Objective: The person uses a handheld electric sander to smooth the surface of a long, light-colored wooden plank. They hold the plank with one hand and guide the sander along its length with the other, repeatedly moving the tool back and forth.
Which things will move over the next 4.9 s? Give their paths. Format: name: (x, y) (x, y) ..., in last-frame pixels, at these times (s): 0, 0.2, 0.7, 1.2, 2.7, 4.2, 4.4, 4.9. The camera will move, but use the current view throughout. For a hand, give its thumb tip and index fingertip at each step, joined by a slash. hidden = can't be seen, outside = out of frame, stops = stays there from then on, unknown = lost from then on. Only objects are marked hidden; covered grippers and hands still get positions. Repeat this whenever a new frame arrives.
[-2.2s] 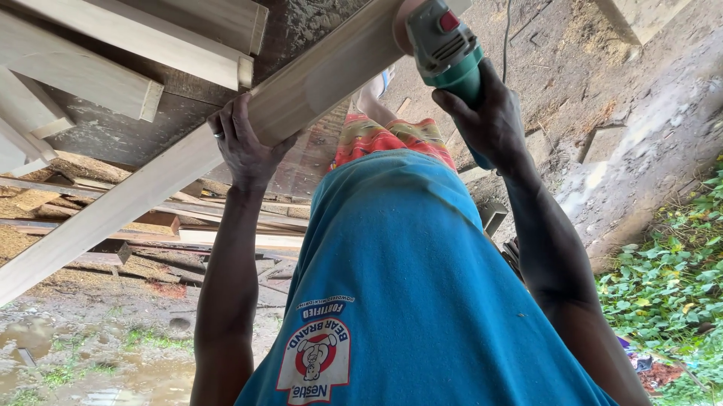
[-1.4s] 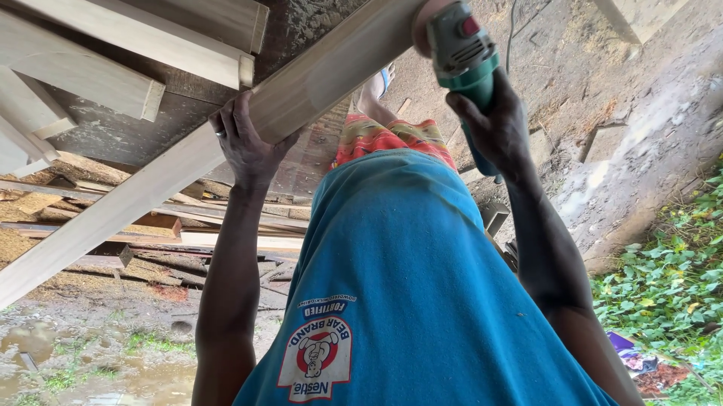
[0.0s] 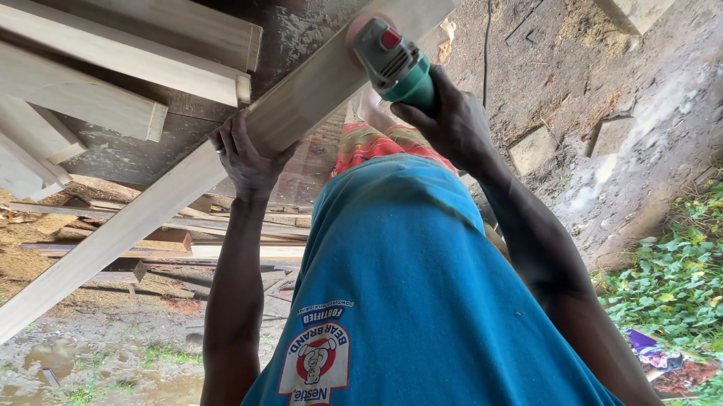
green electric sander: (407, 79) (424, 67) (461, 50) (485, 61) (406, 59) (452, 64) (381, 113) (422, 61)
right hand: (394, 112)/(414, 76) (409, 100)/(428, 76) (441, 74)/(461, 68) (463, 80)/(476, 67) (385, 95)/(409, 60) (426, 93)/(449, 76) (373, 145)/(393, 110) (401, 92)/(421, 61)

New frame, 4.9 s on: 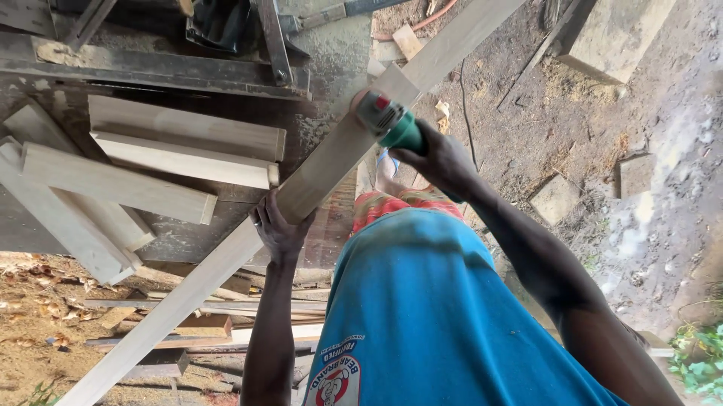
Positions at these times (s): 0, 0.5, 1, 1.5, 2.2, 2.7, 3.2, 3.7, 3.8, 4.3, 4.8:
green electric sander: (401, 131) (507, 120) (527, 190) (526, 186) (524, 188) (528, 191) (518, 174) (508, 166) (503, 167) (414, 159) (357, 186)
short light wooden board: (341, 149) (344, 146) (344, 146) (344, 146) (353, 123) (299, 92) (313, 140) (331, 154) (336, 153) (343, 151) (342, 157)
left hand: (321, 211)/(277, 189) (332, 249)/(301, 217) outside outside (405, 140)/(373, 72) (303, 28)/outside (243, 199)/(259, 189) (284, 207)/(303, 209) (290, 211)/(313, 218) (317, 203)/(268, 174) (315, 209)/(273, 180)
right hand: (388, 155)/(402, 131) (483, 130)/(498, 130) (518, 193)/(520, 190) (500, 206)/(516, 194) (497, 204)/(510, 197) (504, 202)/(514, 193) (489, 191)/(507, 187) (475, 186)/(496, 172) (473, 187)/(494, 175) (401, 184)/(423, 169) (352, 210)/(366, 180)

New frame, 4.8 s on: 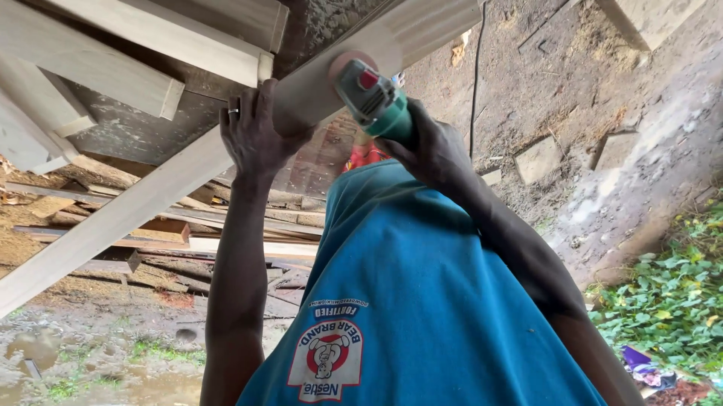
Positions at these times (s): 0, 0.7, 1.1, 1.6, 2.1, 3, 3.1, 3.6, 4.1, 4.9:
green electric sander: (386, 113) (452, 60) (475, 47) (492, 50) (381, 98) (493, 40) (497, 45) (459, 99) (395, 125) (501, 75)
short light wooden board: (356, 70) (353, 71) (354, 66) (355, 66) (375, 54) (357, 66) (359, 67) (359, 66) stops
left hand: (323, 131)/(274, 82) (319, 125)/(270, 80) (318, 127)/(270, 80) (318, 128)/(269, 81) (322, 130)/(271, 82) (316, 130)/(276, 88) (316, 130)/(276, 87) (319, 134)/(274, 82) (270, 95)/(260, 102) (266, 98)/(260, 101)
right hand: (375, 143)/(398, 108) (431, 88)/(454, 81) (455, 69)/(474, 67) (469, 66)/(484, 59) (376, 128)/(398, 87) (470, 64)/(488, 58) (473, 67)/(489, 61) (431, 119)/(456, 104) (386, 153)/(407, 115) (479, 96)/(492, 87)

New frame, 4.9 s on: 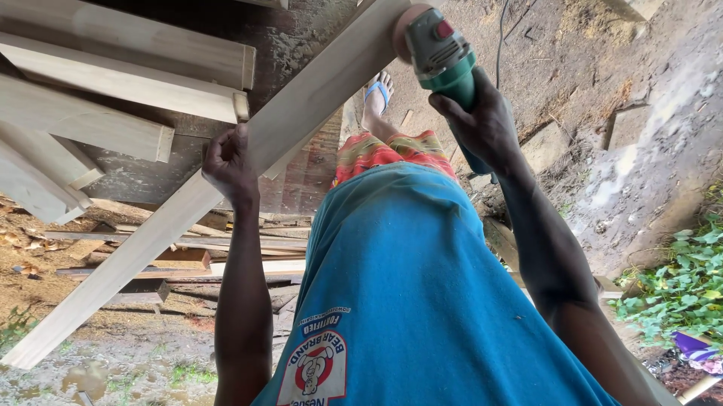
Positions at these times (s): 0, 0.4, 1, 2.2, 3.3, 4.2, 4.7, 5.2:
green electric sander: (450, 77) (433, 98) (357, 131) (419, 55) (378, 108) (408, 70) (442, 60) (411, 101)
short light wooden board: (330, 81) (323, 92) stops
left hand: (241, 128)/(238, 131) (239, 127)/(238, 133) (212, 130)/(237, 137) (246, 124)/(239, 136) (212, 132)/(238, 146) (243, 126)/(241, 139) (242, 127)/(241, 143) (217, 134)/(234, 132)
right hand: (431, 100)/(445, 88) (418, 121)/(432, 105) (350, 159)/(366, 120) (405, 83)/(419, 70) (363, 138)/(386, 110) (392, 103)/(409, 71) (421, 83)/(438, 75) (390, 130)/(416, 106)

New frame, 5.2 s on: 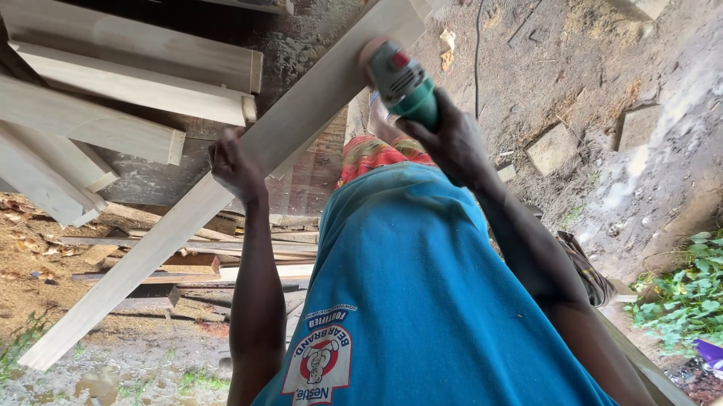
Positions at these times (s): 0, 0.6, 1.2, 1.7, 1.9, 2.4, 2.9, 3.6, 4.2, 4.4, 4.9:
green electric sander: (412, 97) (318, 150) (362, 104) (425, 59) (442, 41) (536, 92) (526, 102) (530, 102) (527, 112) (531, 114) (514, 98)
short light wooden board: (324, 90) (325, 89) (322, 93) (324, 88) (326, 82) (335, 82) (334, 79) (321, 88) (321, 88) (321, 88) hidden
short light wooden board: (133, 86) (133, 86) (133, 86) (133, 86) (133, 86) (133, 86) (133, 86) (110, 98) (66, 109) (114, 112) (321, 81)
left hand: (226, 134)/(241, 133) (182, 174)/(228, 128) (239, 130)/(239, 141) (240, 136)/(240, 144) (240, 136)/(241, 145) (335, 132)/(277, 101) (324, 137)/(285, 90) (175, 57)/(142, 98) (117, 119)/(88, 104) (162, 117)/(130, 93) (340, 131)/(294, 60)
right hand: (392, 125)/(417, 102) (321, 179)/(329, 135) (349, 136)/(369, 99) (408, 84)/(425, 72) (425, 67)/(441, 57) (515, 99)/(529, 101) (504, 104)/(516, 103) (502, 115)/(520, 99) (500, 125)/(516, 113) (501, 129)/(520, 116) (483, 128)/(502, 107)

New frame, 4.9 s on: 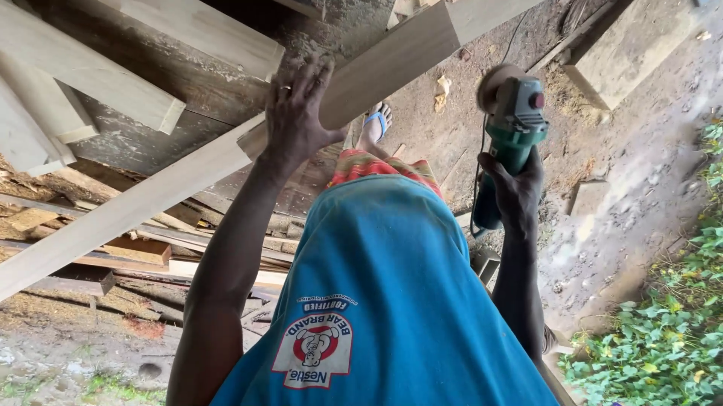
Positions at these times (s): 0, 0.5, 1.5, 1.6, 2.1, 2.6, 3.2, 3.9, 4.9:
green electric sander: (512, 138) (433, 117) (424, 120) (434, 115) (472, 94) (481, 96) (419, 130) (375, 134) (446, 96)
short light wooden board: (356, 81) (358, 87) (357, 91) (357, 91) (356, 89) (355, 88) (345, 97) (359, 84) (356, 85)
left hand: (349, 136)/(325, 61) (320, 146)/(270, 102) (318, 144)/(273, 107) (319, 144)/(273, 107) (323, 145)/(273, 108) (325, 143)/(272, 101) (310, 147)/(261, 108) (298, 146)/(269, 114) (308, 146)/(265, 115)
right hand: (482, 157)/(500, 143) (420, 139)/(433, 130) (412, 142)/(431, 129) (419, 136)/(437, 123) (454, 108)/(465, 92) (464, 109)/(474, 100) (406, 148)/(424, 137) (367, 158)/(387, 124) (432, 113)/(446, 102)

